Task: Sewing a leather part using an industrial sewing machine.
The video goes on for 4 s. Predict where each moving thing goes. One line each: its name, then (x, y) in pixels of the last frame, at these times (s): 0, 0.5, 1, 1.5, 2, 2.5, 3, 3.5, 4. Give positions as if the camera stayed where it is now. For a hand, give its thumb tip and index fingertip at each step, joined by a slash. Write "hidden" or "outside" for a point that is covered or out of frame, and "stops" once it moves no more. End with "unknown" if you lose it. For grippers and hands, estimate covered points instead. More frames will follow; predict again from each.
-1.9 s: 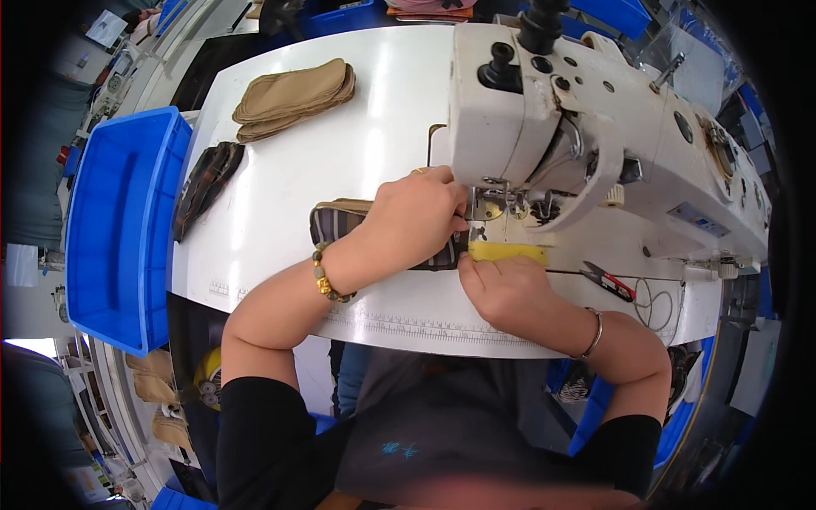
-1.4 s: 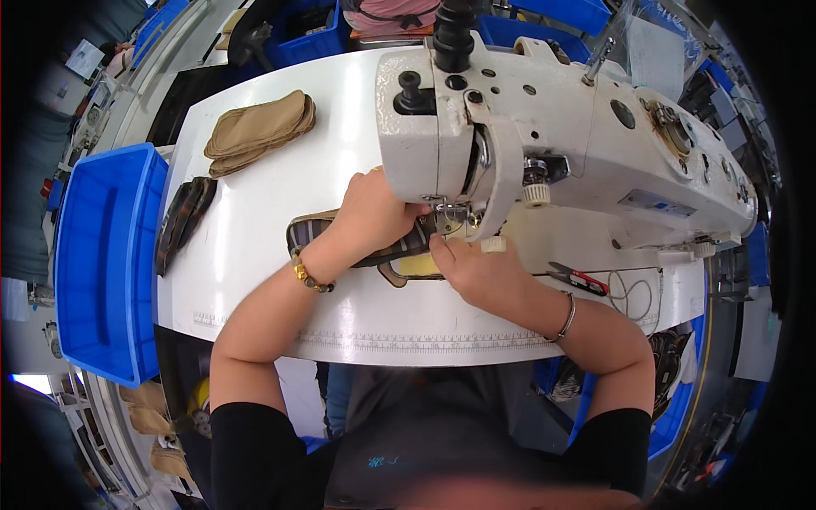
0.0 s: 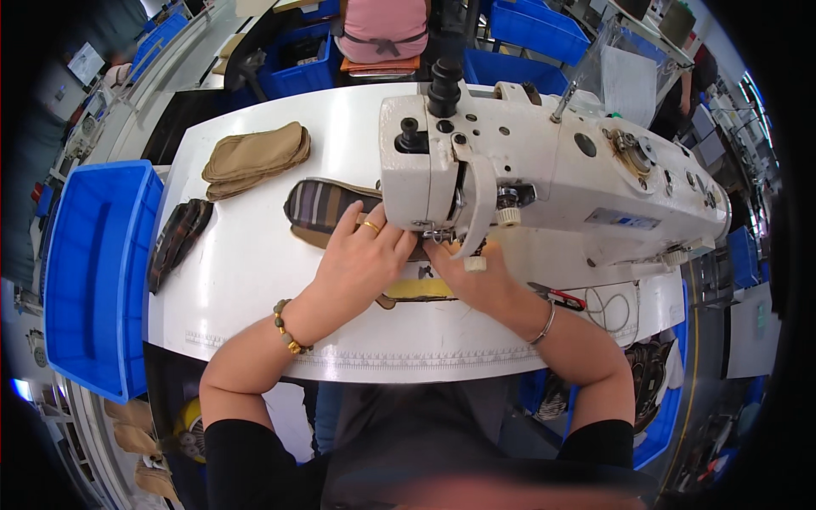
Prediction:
dark striped pouch panel with tan backing: (357, 219) (360, 237) (363, 244) (356, 250) (356, 247) (355, 244) (355, 244) (355, 249) (354, 251)
left hand: (388, 257)/(401, 235) (394, 244)/(402, 229) (400, 251)/(405, 240) (403, 258)/(399, 242) (406, 256)/(410, 238) (401, 257)/(409, 236) (405, 257)/(411, 237) (407, 257)/(413, 236) (406, 242)/(408, 221)
right hand: (434, 254)/(425, 245) (436, 252)/(430, 245) (435, 251)/(433, 246) (434, 255)/(425, 242) (437, 265)/(430, 254) (435, 272)/(428, 263) (439, 266)/(428, 255) (439, 279)/(426, 257) (442, 281)/(427, 258)

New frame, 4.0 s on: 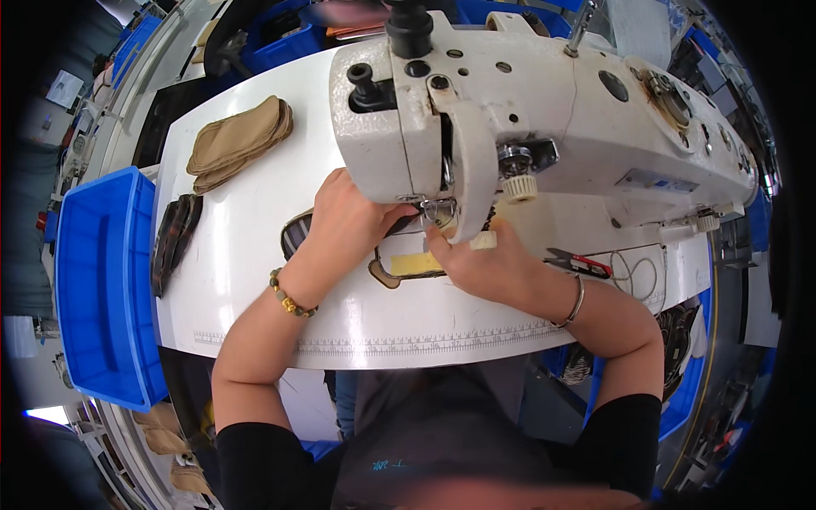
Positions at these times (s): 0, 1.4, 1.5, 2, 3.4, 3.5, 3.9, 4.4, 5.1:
dark striped pouch panel with tan backing: (352, 227) (377, 278) (380, 280) (388, 270) (403, 261) (397, 262) stops
left hand: (408, 210)/(408, 187) (414, 209)/(415, 182) (413, 207)/(413, 183) (340, 310)/(331, 290) unknown
right hand: (453, 250)/(434, 226) (450, 244)/(433, 226) (441, 242)/(431, 226) (436, 234)/(437, 227) (466, 232)/(442, 215) (464, 229)/(437, 212) (464, 232)/(437, 216) (465, 230)/(435, 216) (469, 227)/(440, 212)

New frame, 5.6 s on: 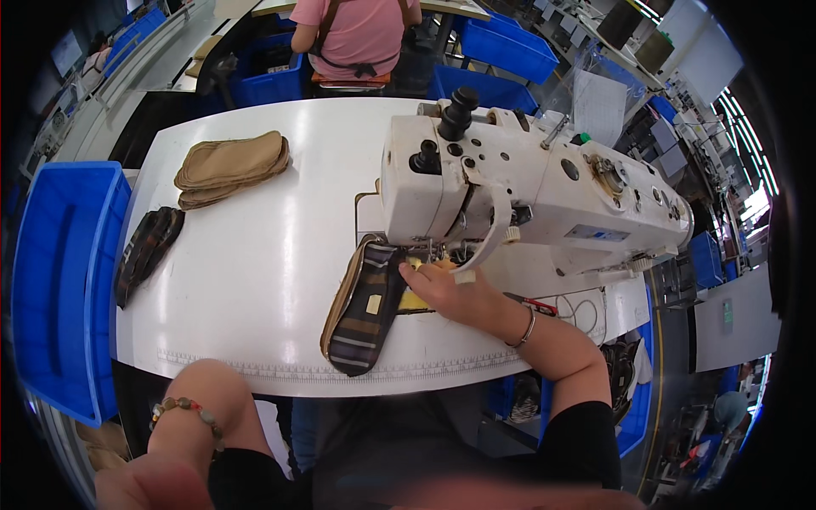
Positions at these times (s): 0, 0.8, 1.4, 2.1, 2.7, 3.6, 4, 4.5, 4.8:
dark striped pouch panel with tan backing: (363, 305) (354, 307) (352, 314) (370, 325) (376, 314) (373, 305) (376, 290) (383, 268) (381, 265)
right hand: (428, 277)/(404, 261) (388, 332)/(403, 316) (396, 325)/(392, 310) (401, 332)/(402, 315) (406, 321)/(412, 314) (406, 352)/(411, 333) (409, 329)/(412, 312) (408, 305)/(418, 300) (414, 300)/(419, 294)

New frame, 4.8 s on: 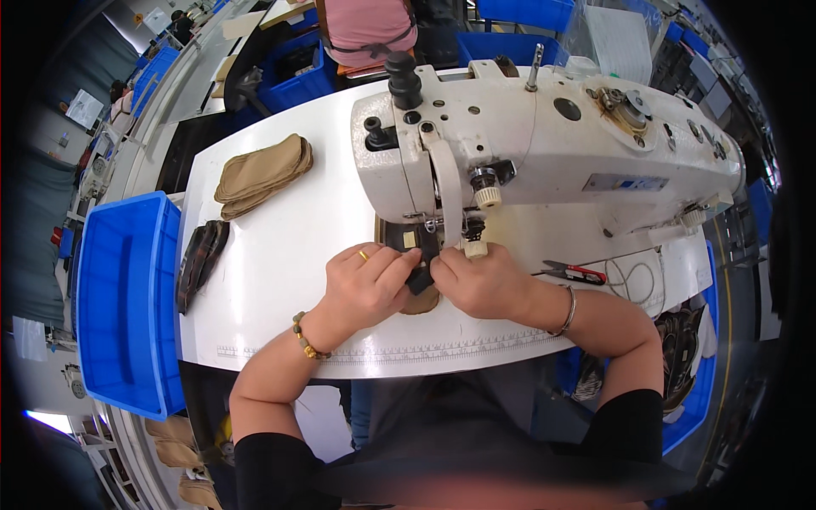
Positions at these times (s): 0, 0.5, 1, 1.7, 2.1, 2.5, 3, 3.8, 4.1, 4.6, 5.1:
left hand: (399, 273)/(415, 256) (409, 301)/(424, 263) (399, 298)/(416, 270) (417, 291)/(431, 267) (413, 267)/(425, 242) (409, 264)/(416, 246) (407, 257)/(412, 243) (422, 272)/(425, 251) (421, 273)/(428, 257) (420, 271)/(425, 262) (421, 267)/(427, 256)
right hand: (447, 276)/(450, 270) (444, 280)/(452, 277) (444, 311)/(450, 302) (447, 312)/(450, 310) (444, 284)/(444, 275) (448, 255)/(449, 250) (450, 262)/(450, 260) (453, 272)/(453, 268) (461, 294)/(454, 278) (456, 296)/(440, 270) (455, 291)/(441, 268)

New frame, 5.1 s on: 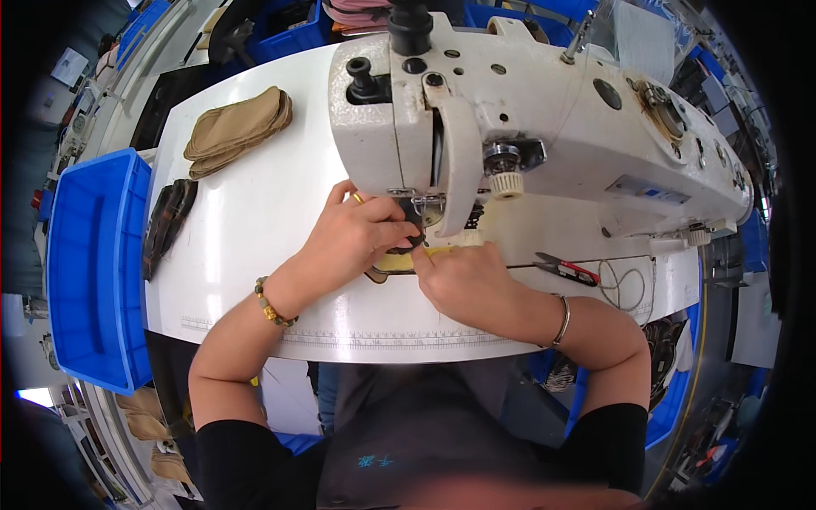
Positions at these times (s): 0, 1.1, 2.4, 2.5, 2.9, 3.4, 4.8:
dark striped pouch panel with tan backing: (393, 204) (364, 175) stops
left hand: (401, 245)/(409, 233) (381, 269)/(370, 248) unknown
right hand: (435, 274)/(423, 248) (424, 238)/(425, 224) (441, 217)/(414, 199) (441, 221)/(425, 208) (434, 244)/(433, 244) (431, 248)/(439, 251) (423, 259)/(436, 261)

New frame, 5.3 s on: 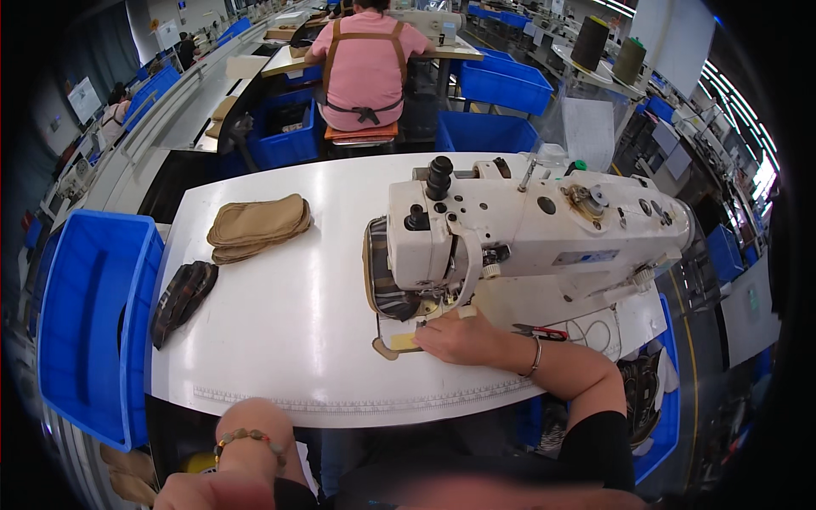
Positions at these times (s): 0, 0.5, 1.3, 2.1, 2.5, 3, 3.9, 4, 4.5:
dark striped pouch panel with tan backing: (385, 268) (385, 268) (385, 268) (381, 297) (388, 298) (379, 274) (387, 263) stops
right hand: (422, 340)/(434, 339) (419, 341)/(432, 342) (423, 343)/(432, 344) (429, 333)/(426, 323) (421, 313)/(415, 305) (421, 309)/(421, 305) (425, 310)/(433, 309) stops

